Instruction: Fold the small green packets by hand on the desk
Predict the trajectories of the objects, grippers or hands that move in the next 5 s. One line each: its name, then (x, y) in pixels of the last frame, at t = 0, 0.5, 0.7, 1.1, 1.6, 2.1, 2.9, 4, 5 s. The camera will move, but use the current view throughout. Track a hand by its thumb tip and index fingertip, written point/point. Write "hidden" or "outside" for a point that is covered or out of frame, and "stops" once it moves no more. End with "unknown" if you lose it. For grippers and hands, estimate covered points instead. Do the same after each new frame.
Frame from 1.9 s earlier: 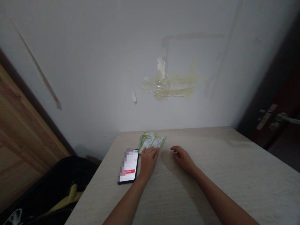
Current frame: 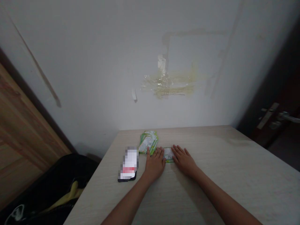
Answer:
left hand: (166, 158)/(166, 150) (166, 158)/(166, 152) (166, 159)/(168, 155) (168, 162)/(168, 154) (170, 165)/(170, 154) (171, 166)/(170, 157) (176, 173)/(171, 158) (169, 162)/(168, 155) (166, 157)/(162, 152)
right hand: (174, 157)/(171, 149) (179, 159)/(173, 149) (181, 159)/(174, 152) (185, 162)/(176, 153) (184, 161)/(175, 154) (183, 163)/(176, 154) (178, 162)/(174, 155) (182, 159)/(176, 156) (177, 156)/(174, 152)

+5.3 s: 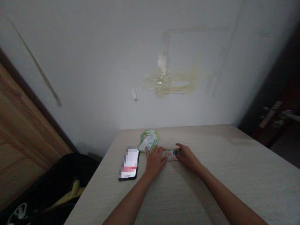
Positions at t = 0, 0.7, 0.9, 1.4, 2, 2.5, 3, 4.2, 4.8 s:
left hand: (166, 157)/(165, 150) (167, 158)/(168, 155) (167, 158)/(169, 157) (170, 164)/(173, 163) (168, 160)/(170, 158) stops
right hand: (178, 156)/(176, 144) (175, 158)/(172, 154) (177, 155)/(173, 152) stops

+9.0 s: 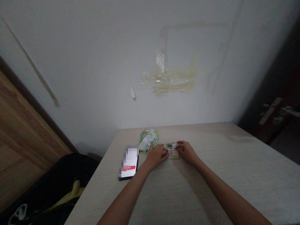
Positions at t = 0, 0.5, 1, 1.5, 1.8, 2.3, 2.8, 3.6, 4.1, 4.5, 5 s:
left hand: (168, 155)/(169, 155) (169, 155)/(170, 155) (168, 155)/(170, 155) (173, 156)/(171, 153) (172, 156)/(172, 151) stops
right hand: (178, 149)/(176, 149) (178, 152)/(176, 150) (180, 159)/(176, 150) (180, 158)/(177, 151) (179, 151)/(177, 150) (177, 150)/(175, 146) (179, 150)/(177, 143) (179, 151)/(177, 148) (181, 158)/(177, 148) (180, 152)/(179, 152) (179, 148)/(178, 148)

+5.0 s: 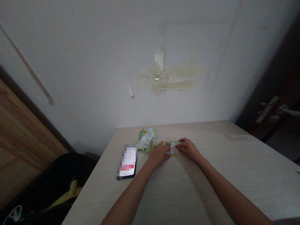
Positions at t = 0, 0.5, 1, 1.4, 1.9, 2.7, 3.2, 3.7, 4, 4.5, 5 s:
right hand: (178, 147)/(176, 147) (178, 145)/(175, 142) (177, 148)/(176, 146) (177, 147)/(176, 146) (178, 152)/(175, 146) (179, 157)/(175, 146) (178, 153)/(177, 152) (177, 148)/(175, 148) (176, 146)/(174, 143) (177, 147)/(173, 141) (177, 150)/(172, 146)

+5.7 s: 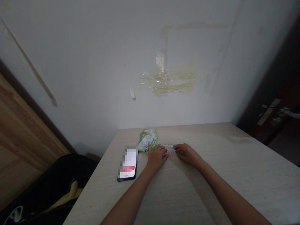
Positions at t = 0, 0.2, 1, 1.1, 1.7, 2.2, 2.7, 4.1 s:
right hand: (178, 154)/(175, 153) (178, 155)/(174, 153) (176, 157)/(174, 156) (175, 156)/(174, 154) (175, 158)/(173, 146) (175, 157)/(173, 148) (176, 155)/(172, 148) (186, 151)/(181, 153)

